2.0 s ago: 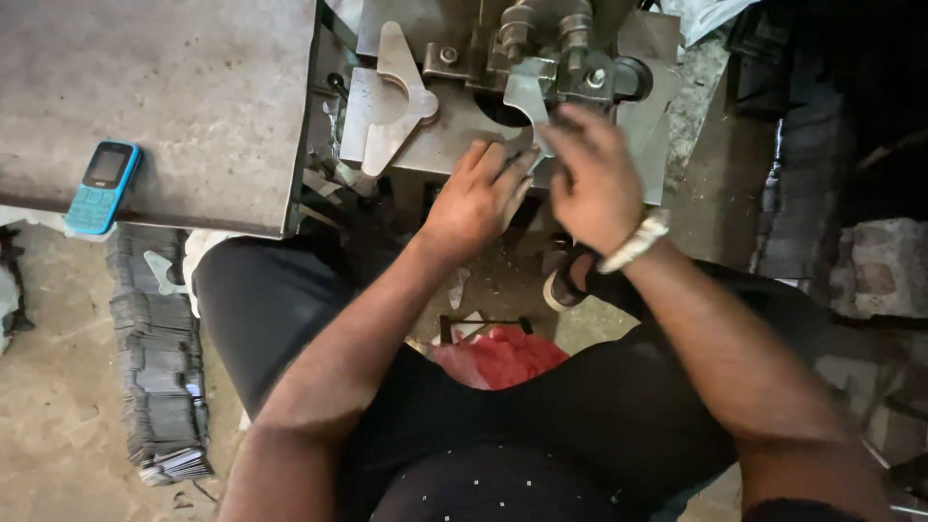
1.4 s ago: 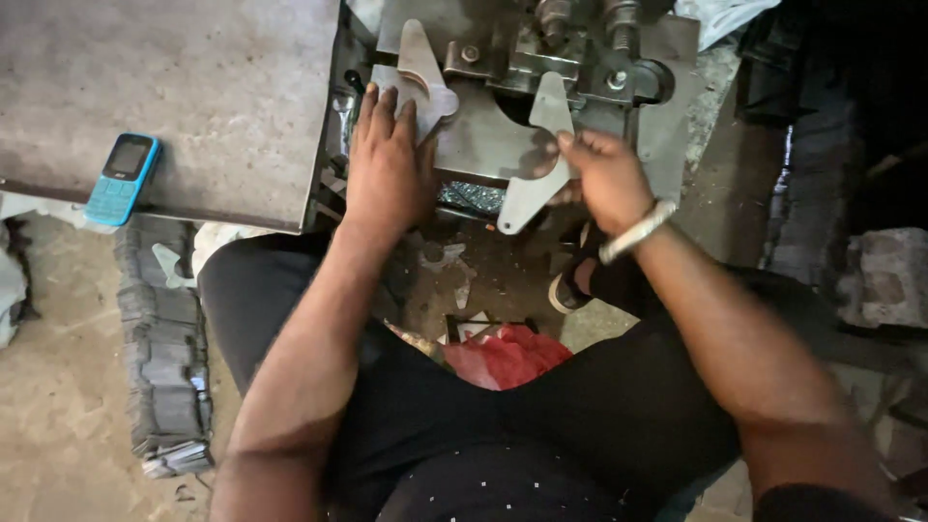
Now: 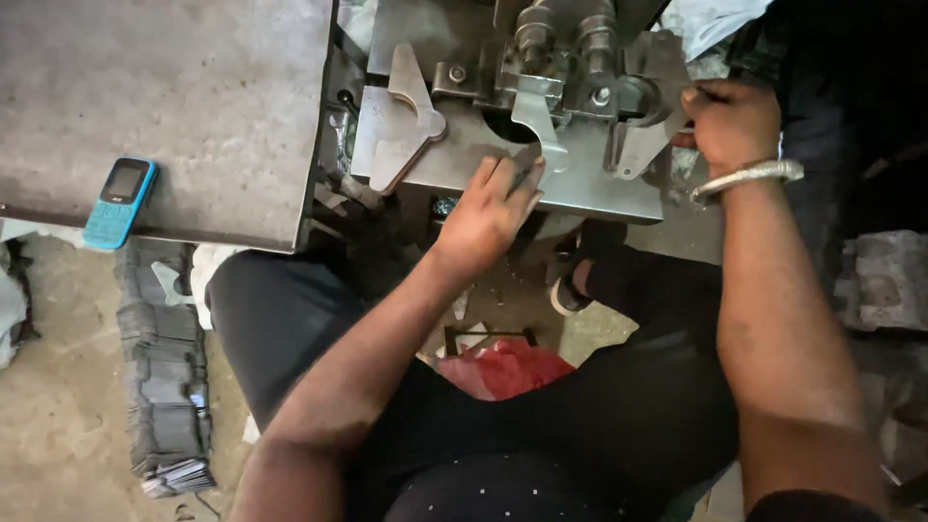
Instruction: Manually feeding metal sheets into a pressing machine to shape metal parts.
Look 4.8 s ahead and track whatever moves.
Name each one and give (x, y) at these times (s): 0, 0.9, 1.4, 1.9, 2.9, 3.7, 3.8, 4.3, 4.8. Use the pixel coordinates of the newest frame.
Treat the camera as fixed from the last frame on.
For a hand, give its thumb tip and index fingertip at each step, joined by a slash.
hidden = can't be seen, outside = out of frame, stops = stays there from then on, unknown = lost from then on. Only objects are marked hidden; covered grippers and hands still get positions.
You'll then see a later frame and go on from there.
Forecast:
grey curved metal plate: (542, 136) (536, 140) (554, 150) (547, 147) (667, 100) stops
grey curved metal plate: (420, 120) (420, 120) (439, 112) (442, 107) (544, 139) (547, 186) (551, 164) (552, 152) (564, 169)
rusty-sided curved metal plate: hidden hidden hidden (415, 107) (415, 107) (415, 107) (415, 107) (426, 113) (549, 151)
left hand: (536, 196)/(541, 158) (528, 206)/(526, 174) (430, 159)/(417, 122) (447, 156)/(438, 118) (534, 205)/(538, 161) (470, 158)/(467, 117) (435, 145)/(412, 111) (425, 155)/(419, 121) (519, 205)/(526, 173)
right hand: (685, 91)/(686, 87) (554, 192)/(535, 159) (567, 128)/(555, 140) (558, 131)/(544, 139) (684, 83)/(691, 69) (550, 190)/(542, 196) (564, 152)/(547, 164) (562, 132)/(547, 144) (575, 150)/(568, 147)

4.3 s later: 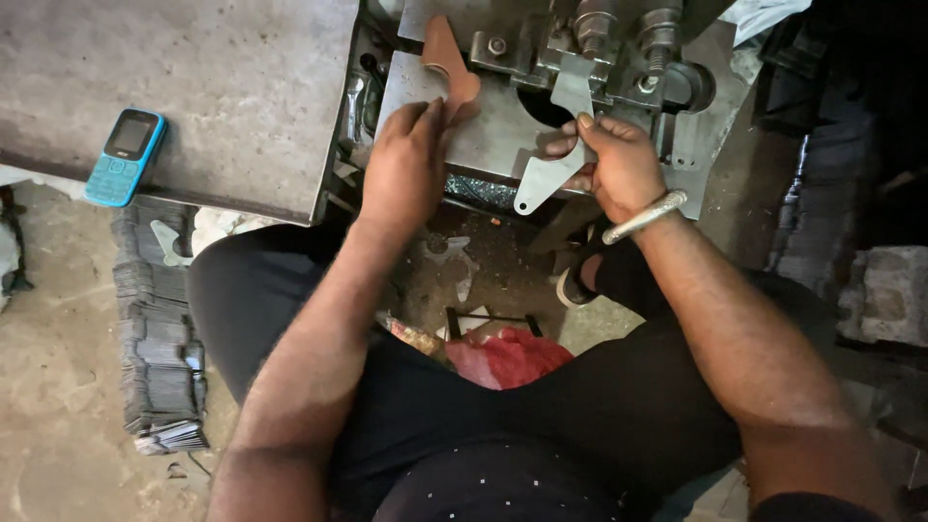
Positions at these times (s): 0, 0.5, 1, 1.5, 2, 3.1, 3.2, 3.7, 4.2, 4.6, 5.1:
grey curved metal plate: (574, 138) (585, 156) (698, 83) (707, 81) stops
rusty-sided curved metal plate: (457, 84) (596, 128) (596, 96) (583, 104) (562, 192) (561, 138) (561, 134) (550, 173) (540, 186) (521, 286) hidden
rusty-sided curved metal plate: hidden (455, 89) (455, 89) (455, 89) (455, 89) (455, 89) (455, 89) (451, 76) (480, 98) (489, 101) (527, 129)
left hand: (441, 136)/(436, 99) (537, 192)/(546, 158) (555, 175)/(568, 137) (555, 181)/(569, 142) (491, 209)/(489, 96) (449, 150)/(440, 117) (448, 149)/(445, 112) (441, 119)/(440, 84) (465, 140)/(466, 108) (474, 144)/(477, 106) (503, 175)/(504, 149)
right hand: (583, 118)/(567, 130) (596, 138)/(589, 134) (721, 64)/(723, 57) (595, 158)/(577, 117) (576, 190)/(572, 172) (581, 114)/(565, 130) (584, 112)/(569, 126) (570, 179)/(559, 184) (565, 188)/(554, 193) (531, 273)/(530, 277) (530, 281)/(530, 284)

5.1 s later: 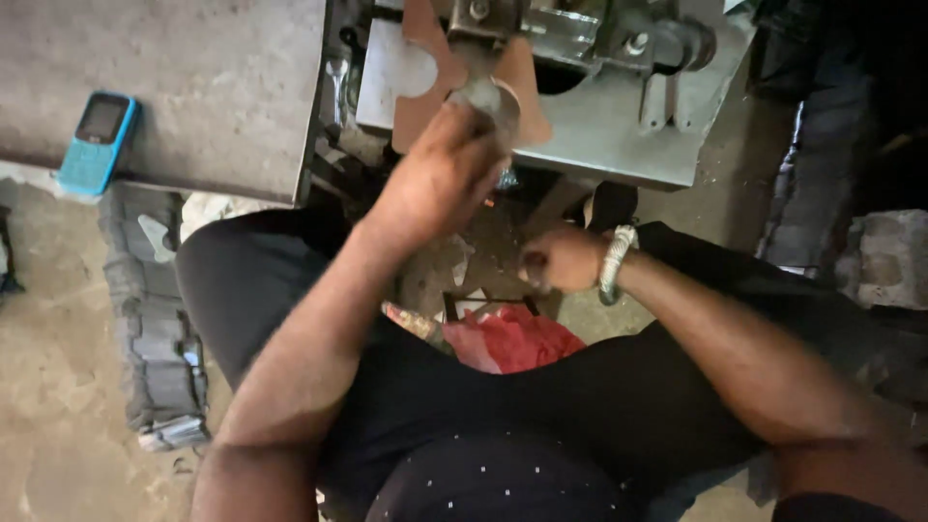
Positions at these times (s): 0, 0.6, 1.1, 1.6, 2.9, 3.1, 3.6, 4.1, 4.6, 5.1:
rusty-sided curved metal plate: (526, 113) (579, 103) (581, 89) (574, 95) (575, 103) (577, 114) (747, 81) (735, 67) (739, 46) (739, 46)
rusty-sided curved metal plate: (444, 73) (444, 73) (444, 73) (444, 73) (461, 47) (539, 82) (591, 85) (583, 81) (569, 81) (578, 106)
left hand: (501, 163)/(502, 135) (547, 181)/(561, 134) (558, 164)/(569, 119) (559, 164)/(566, 119) (434, 114)/(441, 69) (504, 141)/(515, 95) (568, 155)/(579, 112) (555, 156)/(567, 109) (555, 155)/(559, 115) (455, 152)/(441, 88)
right hand: (529, 272)/(528, 274) (600, 210)/(609, 192) (590, 157)/(595, 151) (595, 147)/(578, 105) (587, 78)/(572, 95) (595, 96)/(585, 103) (774, 64)/(768, 68) (763, 32)/(766, 25) (573, 148)/(562, 102) (586, 83)/(569, 94)

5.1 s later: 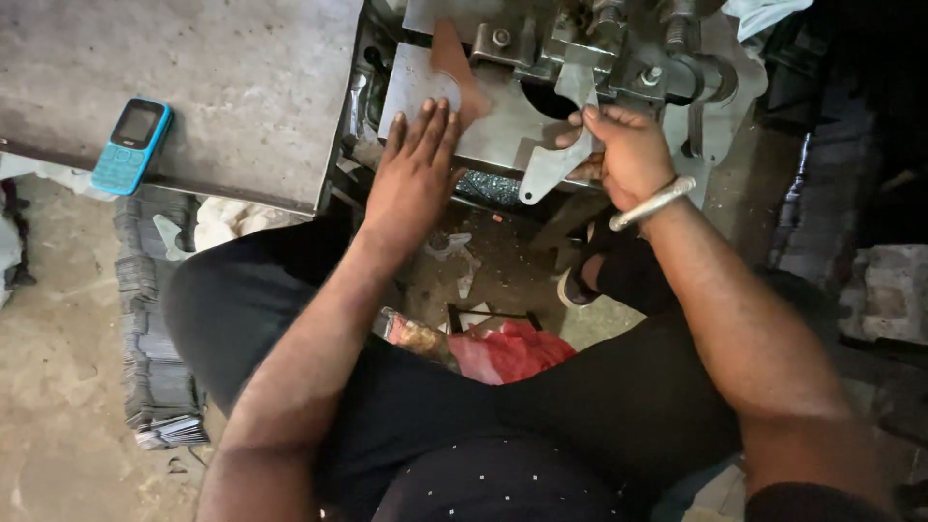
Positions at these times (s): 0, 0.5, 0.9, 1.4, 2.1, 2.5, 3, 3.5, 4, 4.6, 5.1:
rusty-sided curved metal plate: (580, 136) (577, 136) (627, 141) (767, 117) (734, 100) (727, 93) (727, 93) (727, 93) hidden hidden hidden
rusty-sided curved metal plate: (467, 93) (474, 106) (580, 130) (585, 142) (584, 120) (578, 120) (577, 122) (569, 140) (564, 140) (723, 105) hidden
left hand: (460, 174)/(448, 114) (455, 164)/(457, 118) (548, 183)/(564, 153) (550, 204)/(568, 171) (554, 183)/(569, 146) (552, 181)/(565, 146) (557, 184)/(562, 148) (437, 115)/(435, 86) (474, 139)/(475, 128) (526, 205)/(516, 198) (657, 157)/(666, 109)
right hand: (589, 113)/(572, 122) (588, 113)/(572, 121) (651, 138)/(642, 135) (792, 100)/(784, 98) (746, 71)/(745, 61) (732, 102)/(732, 97) (579, 176)/(567, 140) (582, 116)/(567, 130) (570, 116)/(558, 128) (738, 65)/(744, 63) (704, 57)/(690, 73)

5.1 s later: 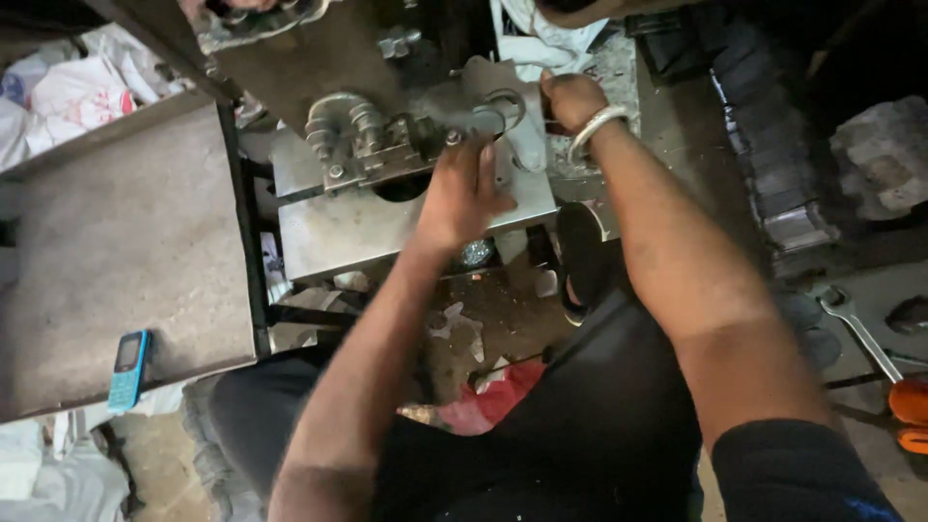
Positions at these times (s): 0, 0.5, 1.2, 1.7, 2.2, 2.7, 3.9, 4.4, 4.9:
stack of punched metal plates: (519, 119) (500, 131) (497, 146) (502, 157) (484, 179) (491, 178) (490, 178) (507, 177) (783, 265)
left hand: (506, 175)/(490, 140) (528, 125)/(529, 102) (524, 187)/(524, 123) (523, 173)/(513, 127) (482, 176)/(485, 143) (494, 162)/(496, 148) (433, 442)/(442, 410) (452, 364)/(455, 328) (423, 383)/(448, 327)
right hand: (546, 73)/(549, 87) (526, 106)/(541, 120) (528, 101)/(504, 135) (522, 110)/(522, 152) (482, 186)/(481, 138) (483, 182)/(486, 147) (464, 182)/(505, 176) (485, 166)/(517, 165) (765, 302)/(798, 259)

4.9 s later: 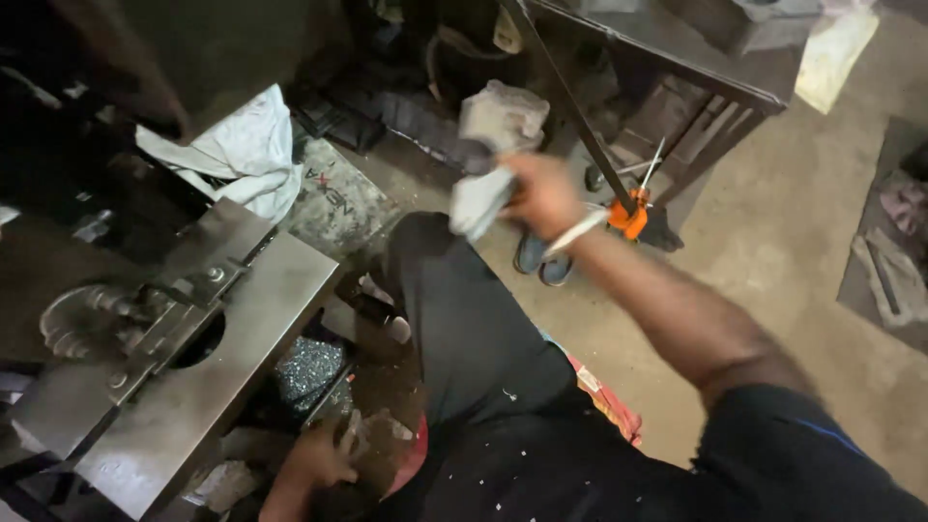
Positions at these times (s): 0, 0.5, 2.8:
stack of punched metal plates: (487, 177) (760, 97) hidden
left hand: (354, 472)/(343, 408) (408, 428)/(403, 395) (374, 465)/(365, 422)
right hand: (497, 206)/(493, 167) (784, 86)/(773, 85) (512, 185)/(517, 168)

